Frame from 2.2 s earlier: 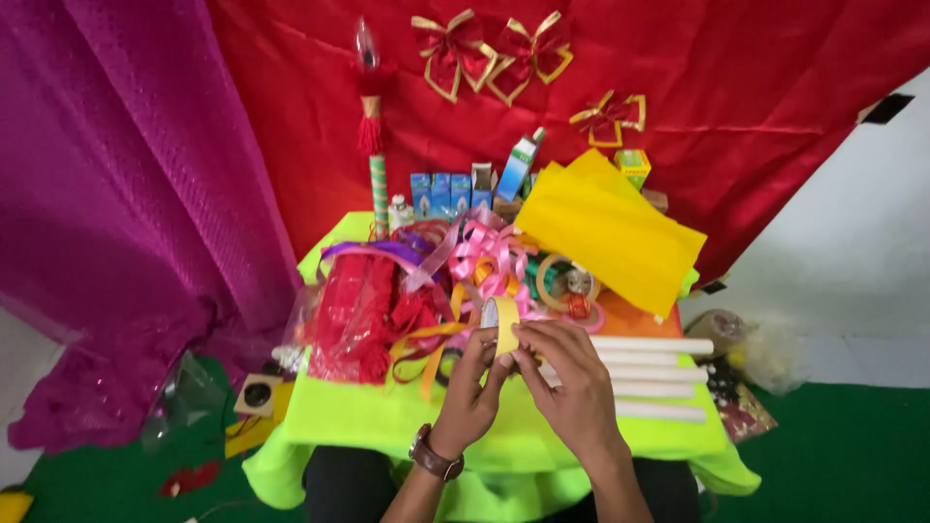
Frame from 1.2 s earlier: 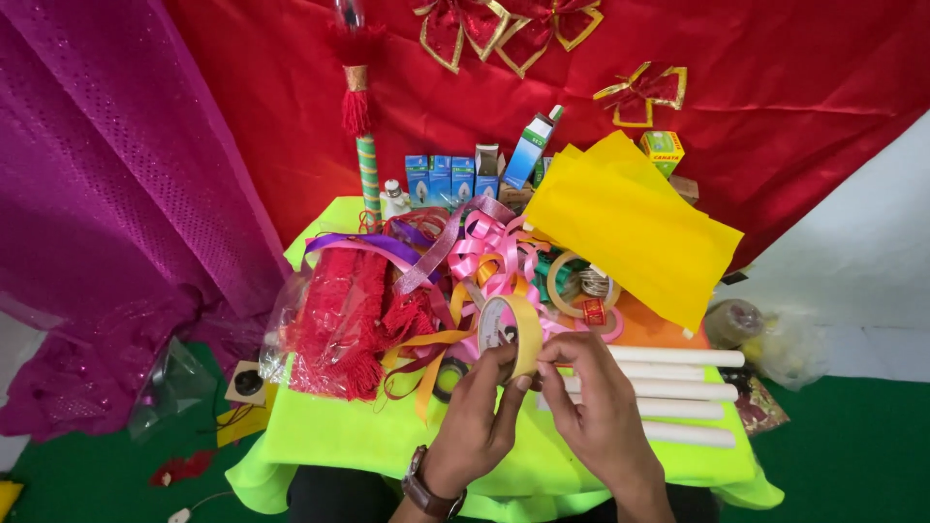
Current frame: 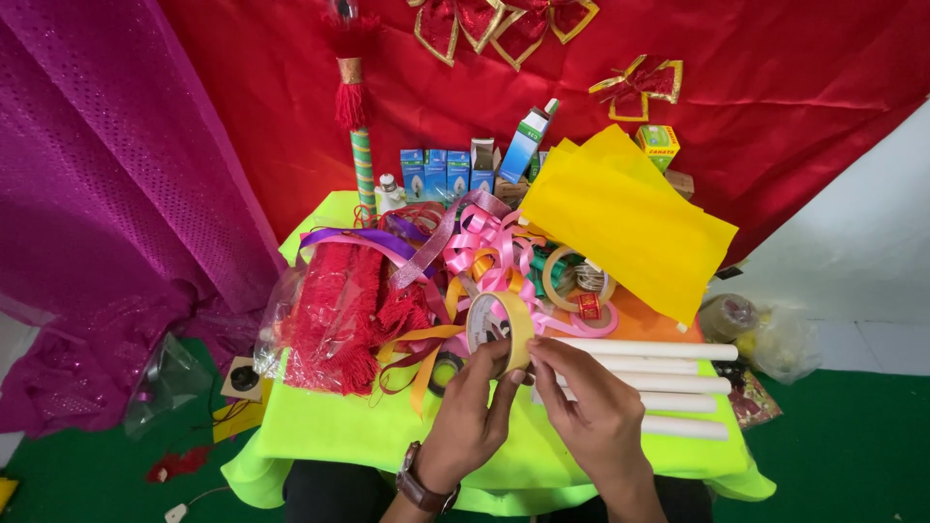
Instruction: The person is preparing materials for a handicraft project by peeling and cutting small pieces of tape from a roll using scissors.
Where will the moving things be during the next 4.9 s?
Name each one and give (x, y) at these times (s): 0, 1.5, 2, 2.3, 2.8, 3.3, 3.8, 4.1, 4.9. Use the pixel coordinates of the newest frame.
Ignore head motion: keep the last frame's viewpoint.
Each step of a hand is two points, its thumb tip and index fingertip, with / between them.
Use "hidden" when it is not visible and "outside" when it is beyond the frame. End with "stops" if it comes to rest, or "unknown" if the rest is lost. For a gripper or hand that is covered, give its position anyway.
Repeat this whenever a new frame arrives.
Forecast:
yellow tape roll: (500, 333) (496, 336) (497, 338) (486, 336) (502, 347) (498, 371) (484, 371) (459, 365) (442, 356)
black-handled scissors: (494, 325) (494, 325) (494, 325) (494, 325) (494, 325) (494, 325) (494, 325) (494, 325) (509, 358)
left hand: (522, 378)/(517, 349) (521, 385)/(517, 352) (517, 384)/(518, 350) (510, 372)/(506, 342) (517, 387)/(501, 327) (512, 380)/(519, 345) (496, 373)/(508, 365) (467, 356)/(478, 356) (448, 345)/(464, 349)
right hand: (538, 364)/(541, 342) (536, 367)/(538, 353) (530, 376)/(534, 354) (519, 365)/(533, 335) (526, 369)/(530, 352) (519, 368)/(523, 359) (509, 362)/(508, 357) (527, 360)/(520, 327) (520, 370)/(520, 349)

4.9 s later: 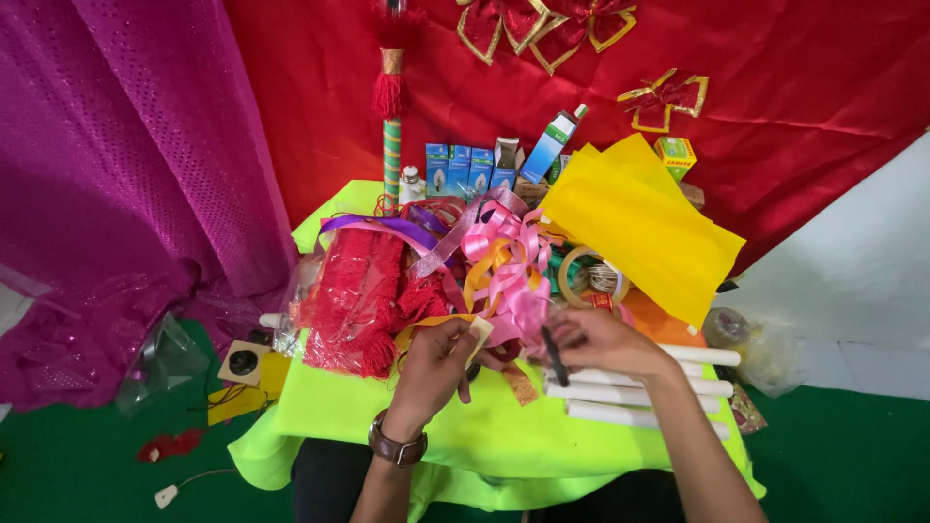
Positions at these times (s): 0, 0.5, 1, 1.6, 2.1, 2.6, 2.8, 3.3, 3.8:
black-handled scissors: (551, 349) (560, 393) (542, 395) (520, 394) stops
right hand: (540, 364)/(537, 344) (577, 444)/(555, 398) (556, 445)/(544, 409) (547, 439)/(538, 407) (539, 438)/(527, 407) stops

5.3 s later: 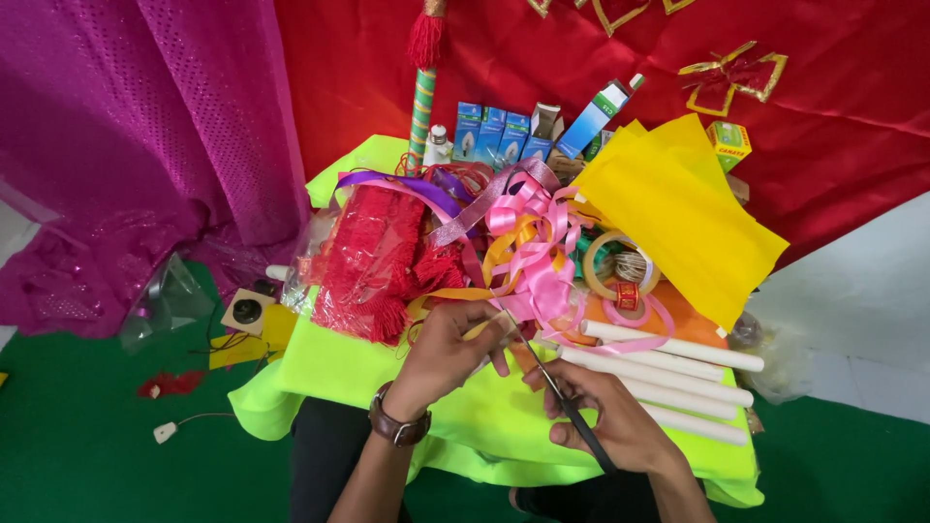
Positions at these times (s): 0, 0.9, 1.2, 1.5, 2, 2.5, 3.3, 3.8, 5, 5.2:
black-handled scissors: (559, 395) (552, 385) (552, 385) (552, 385) (552, 386) (556, 386) (546, 370) (544, 368) (537, 348) (538, 346)
left hand: (506, 326)/(514, 339) (515, 343)/(518, 351) (513, 344)/(516, 353) (513, 345)/(518, 351) (513, 343)/(519, 352) (515, 346)/(518, 354) (512, 347)/(524, 352) (511, 353)/(515, 360) (497, 327)/(491, 323) (501, 327)/(486, 331)
right hand: (544, 436)/(531, 387) (537, 425)/(531, 387) (536, 421)/(532, 384) (535, 420)/(532, 385) (534, 419)/(533, 391) (536, 417)/(535, 393) (528, 431)/(543, 368) (516, 436)/(559, 340) (507, 405)/(557, 310) (511, 399)/(559, 308)

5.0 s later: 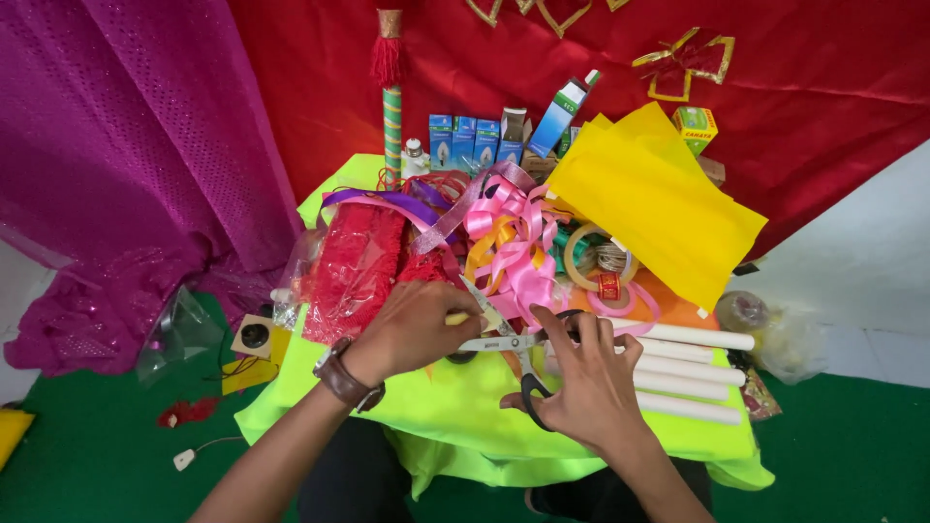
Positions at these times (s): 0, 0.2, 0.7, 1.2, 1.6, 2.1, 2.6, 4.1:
yellow tape roll: (456, 318) (460, 322) (475, 328) (464, 324) (444, 340) (455, 334) stops
black-handled scissors: (519, 343) (520, 341) (529, 325) (524, 330) (555, 307) (551, 387) (546, 396) (544, 392)
left hand: (474, 325)/(471, 322) (480, 325)/(468, 330) (477, 318)/(482, 335) (472, 325)/(474, 338) (455, 330)/(464, 337) (479, 333)/(481, 329) (479, 332)/(480, 325) (488, 335)/(488, 331)
right hand: (496, 401)/(534, 304) (500, 394)/(536, 302) (548, 353)/(545, 279) (540, 359)/(533, 280) (564, 360)/(576, 273) (549, 435)/(538, 397) (539, 443)/(528, 406) (542, 439)/(526, 403)

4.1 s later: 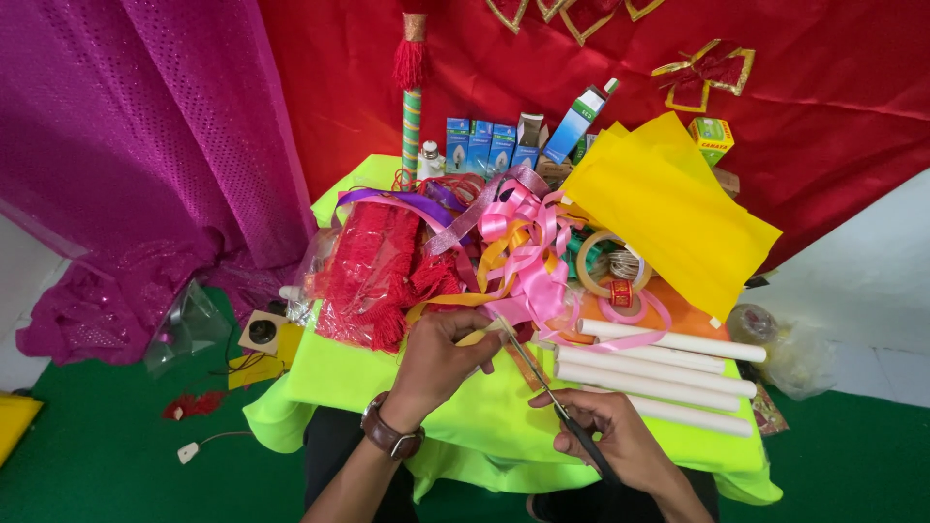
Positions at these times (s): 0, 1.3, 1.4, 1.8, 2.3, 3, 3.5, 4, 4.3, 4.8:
yellow tape roll: (472, 338) (436, 367) (436, 371) (450, 386) (464, 459) (464, 464) (448, 447) (465, 446) stops
black-handled scissors: (554, 400) (512, 317) (511, 318) (516, 318) (518, 329) stops
left hand: (500, 340)/(499, 336) (457, 352)/(466, 357) (459, 354)/(468, 356) (484, 379)/(483, 384) (486, 461)/(488, 450) (501, 488)/(498, 481) (490, 474)/(498, 453) (495, 451)/(491, 438) (498, 456)/(495, 443) (495, 454)/(488, 446)
right hand: (550, 447)/(535, 410) (518, 349)/(530, 328) (519, 353)/(528, 331) (520, 354)/(523, 335) (506, 464)/(502, 433) (517, 493)/(517, 479) (507, 465)/(506, 463) (516, 449)/(512, 436) (510, 447)/(508, 437) (512, 456)/(510, 442)

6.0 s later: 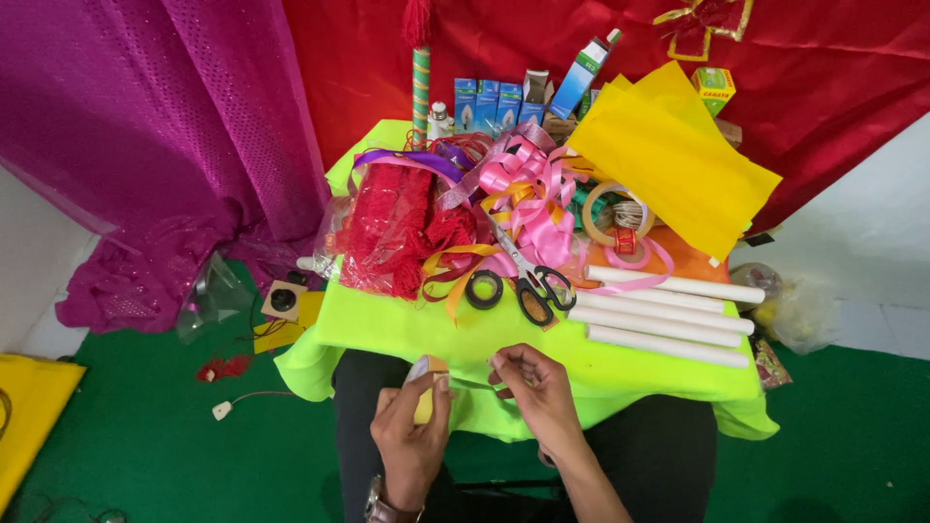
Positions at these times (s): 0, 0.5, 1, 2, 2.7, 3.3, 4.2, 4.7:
yellow tape roll: (426, 389) (450, 381) (454, 385) (443, 384) (444, 379) (396, 347) (363, 331) (356, 354)
clear tan tape roll: (618, 214) (618, 214) (618, 214) (614, 210) (581, 223) (447, 317) (426, 316) (422, 319)
left hand: (448, 388)/(441, 377) (482, 403)/(459, 358) (485, 400)/(462, 363) (473, 389)/(452, 362) (471, 387)/(451, 355) (407, 334)/(393, 323) (384, 293)/(367, 294) (359, 321)/(356, 314)
right hand: (494, 364)/(489, 364) (491, 409)/(487, 397) (494, 414)/(488, 392) (574, 239)/(572, 240) (624, 251)/(620, 242) (505, 338)/(489, 331) (463, 335)/(464, 341) (455, 339)/(460, 347)

